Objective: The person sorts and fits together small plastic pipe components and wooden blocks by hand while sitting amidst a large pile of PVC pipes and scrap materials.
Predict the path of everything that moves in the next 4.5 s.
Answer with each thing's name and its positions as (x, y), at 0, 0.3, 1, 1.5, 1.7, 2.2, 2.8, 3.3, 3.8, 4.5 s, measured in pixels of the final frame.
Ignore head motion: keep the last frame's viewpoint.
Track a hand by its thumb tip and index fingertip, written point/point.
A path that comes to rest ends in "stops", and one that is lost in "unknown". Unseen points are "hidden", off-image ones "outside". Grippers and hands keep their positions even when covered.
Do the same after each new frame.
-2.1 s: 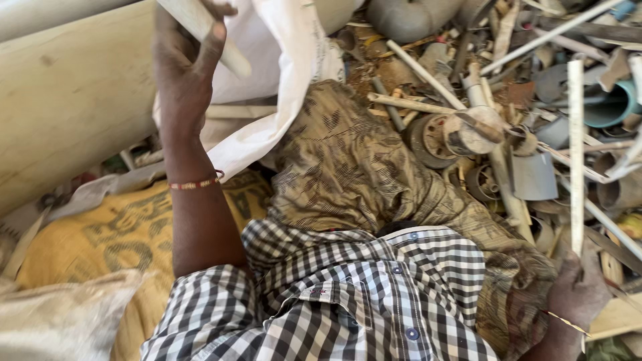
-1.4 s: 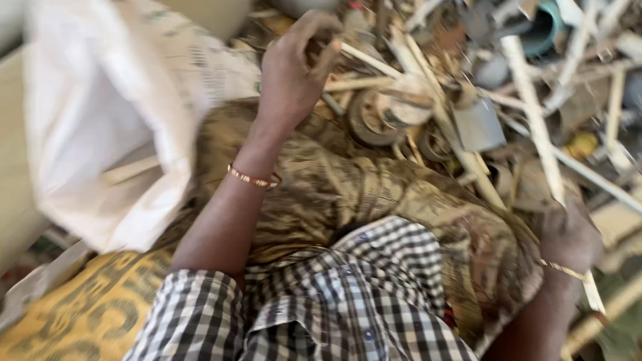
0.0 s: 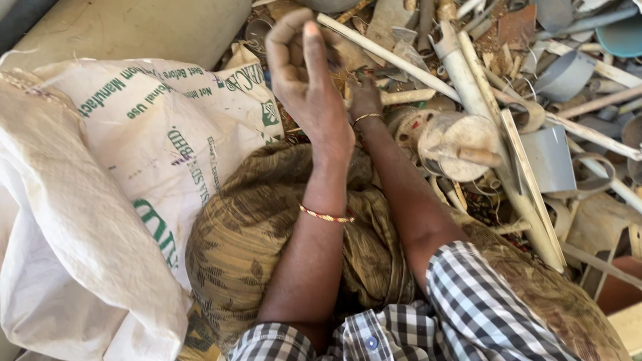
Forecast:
small cream pipe fitting: hidden hidden (418, 73) (435, 108) (427, 96) (415, 111) (418, 114) (431, 106) (457, 119) (445, 126)
flat cream stick: hidden hidden hidden hidden hidden hidden hidden (528, 165) (522, 131) (459, 131)
left hand: (311, 28)/(310, 15) (305, 33)/(303, 19) (396, 83)/(401, 39) (435, 110)/(433, 95) (420, 99)/(407, 80) (421, 100)/(423, 97) (422, 108)/(429, 95) (435, 116)/(435, 93) (454, 131)/(452, 111) (444, 140)/(441, 118)
right hand: (354, 99)/(348, 83) (353, 91)/(353, 77) (414, 83)/(440, 33) (531, 156)/(537, 142) (491, 189)/(488, 183) (454, 205)/(452, 208) (454, 209)/(452, 206) (536, 201)/(545, 184) (514, 164)/(513, 164) (466, 172)/(477, 148)

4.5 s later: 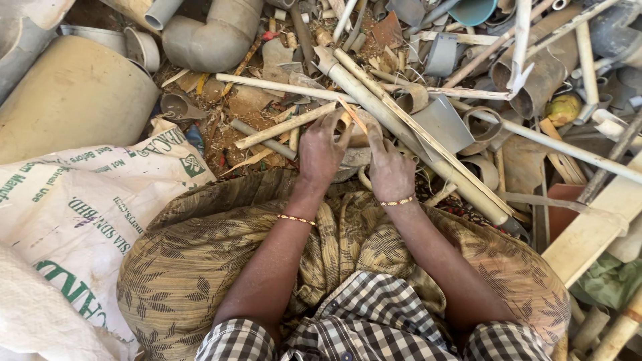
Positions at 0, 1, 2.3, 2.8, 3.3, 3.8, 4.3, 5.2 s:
small cream pipe fitting: (343, 116) (325, 100) (326, 109) (321, 104) (321, 104) (321, 106) (317, 102) (309, 99)
flat cream stick: (354, 116) (383, 119) (350, 124) (346, 123) (340, 126) (344, 130) (361, 121) (354, 115)
left hand: (348, 128)/(336, 111) (318, 100)/(321, 90) (321, 105)/(321, 102) (313, 101)/(320, 102) (320, 104)/(326, 105) (324, 106)/(320, 104) (319, 109)/(314, 88) (295, 97)/(303, 97)
right hand: (378, 148)/(373, 124) (388, 128)/(385, 122) (364, 140)/(362, 130) (365, 144)/(361, 121) (360, 152)/(352, 131) (361, 149)/(352, 132) (368, 136)/(368, 115) (373, 131)/(369, 116)

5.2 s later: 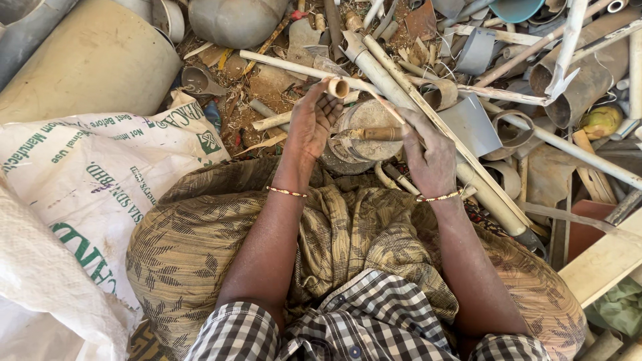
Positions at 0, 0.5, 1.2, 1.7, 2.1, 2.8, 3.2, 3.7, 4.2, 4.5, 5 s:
small cream pipe fitting: (337, 87) (340, 92) (336, 101) (326, 92) (358, 102) (338, 85) (305, 63) (313, 64) (308, 66) (366, 109) (367, 112)
flat cream stick: (386, 106) (372, 125) (359, 128) (378, 123) (421, 120) (406, 146) (396, 164) (396, 164) (396, 164) (396, 164) hidden
wooden-handled knife: (371, 134) (371, 134) (371, 134) (371, 134) (371, 134) hidden hidden hidden hidden (396, 149) hidden
left hand: (323, 83)/(331, 84) (336, 88)/(339, 93) (339, 91)/(336, 108) (330, 86)/(327, 94) (362, 108)/(350, 100) (343, 94)/(332, 80) (316, 69)/(301, 59) (321, 74)/(306, 63) (316, 75)/(306, 63) (363, 123)/(359, 102) (376, 126)/(363, 107)
right hand: (403, 125)/(400, 109) (382, 143)/(379, 126) (376, 147)/(367, 133) (402, 144)/(395, 128) (426, 141)/(429, 135) (379, 144)/(370, 132) (290, 168)/(280, 158) (279, 176)/(277, 168) (347, 150)/(342, 140) (406, 159)/(412, 131) (407, 136)/(409, 126)

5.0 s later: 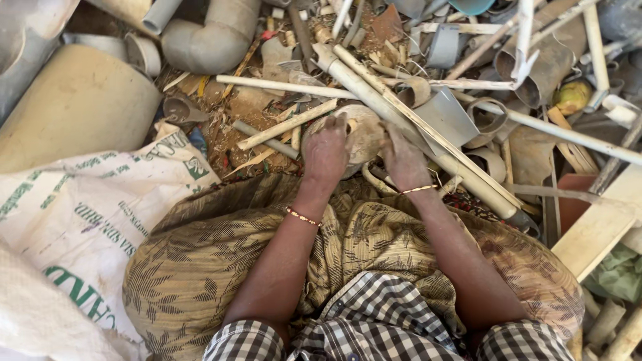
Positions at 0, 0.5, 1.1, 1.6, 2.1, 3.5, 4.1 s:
wooden-handled knife: hidden hidden hidden hidden hidden (344, 137) (357, 131)
left hand: (354, 138)/(339, 121) (351, 138)/(339, 128) (339, 138)/(336, 126) (334, 138)/(336, 124) (340, 141)/(332, 129) (348, 132)/(345, 121) (350, 135)/(343, 116)
right hand: (385, 143)/(386, 134) (358, 145)/(367, 141) (368, 138)/(373, 136) (366, 139)/(369, 143) (366, 135)/(369, 137) (357, 136)/(363, 132) (361, 133)/(366, 124)

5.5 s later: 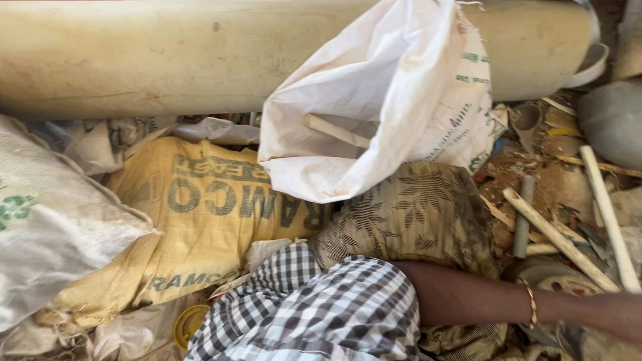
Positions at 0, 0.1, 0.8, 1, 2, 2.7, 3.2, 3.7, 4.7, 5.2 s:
small cream pipe fitting: hidden hidden (612, 249) (611, 252) (639, 267) outside (612, 276) (576, 288) (582, 271) (567, 268)
flat cream stick: hidden hidden hidden hidden hidden hidden outside (559, 352) (563, 307) (543, 297)
wooden-handled knife: hidden hidden (592, 317) (542, 330) (515, 301) hidden hidden hidden hidden hidden
right hand: (533, 244)/(554, 237) (547, 253)/(570, 247) (575, 322)/(606, 323) (553, 354)/(561, 335) (524, 311)/(540, 313) (536, 353)/(550, 349) outside outside (545, 340)/(579, 318) (522, 332)/(558, 316)

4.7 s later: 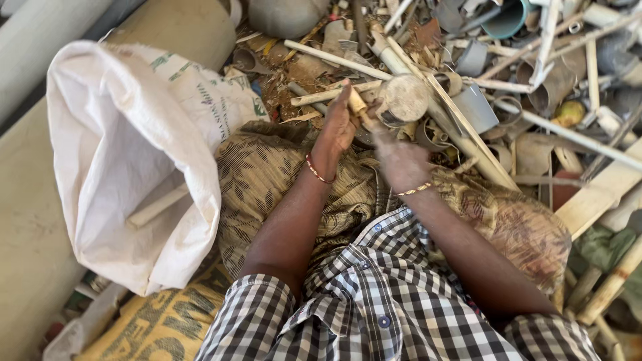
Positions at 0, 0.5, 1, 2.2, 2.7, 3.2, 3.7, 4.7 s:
small cream pipe fitting: (354, 100) (349, 107) (353, 89) (351, 105) (364, 107) (367, 102) (372, 102) (378, 96)
flat cream stick: (369, 123) (360, 131) (414, 113) (378, 124) (375, 127) (382, 126) (387, 126) (387, 120)
left hand: (345, 85)/(359, 91) (342, 87)/(361, 96) (364, 83)/(359, 76) (341, 90)/(356, 95) (359, 90)/(371, 101) (372, 95)/(372, 96) (374, 96)/(379, 93) (384, 91)/(382, 91)
right hand: (385, 146)/(378, 120) (376, 157)/(374, 130) (410, 132)/(409, 124) (397, 144)/(391, 129) (386, 144)/(384, 126) (386, 137)/(384, 124) (392, 129)/(389, 128) (391, 125)/(384, 131)

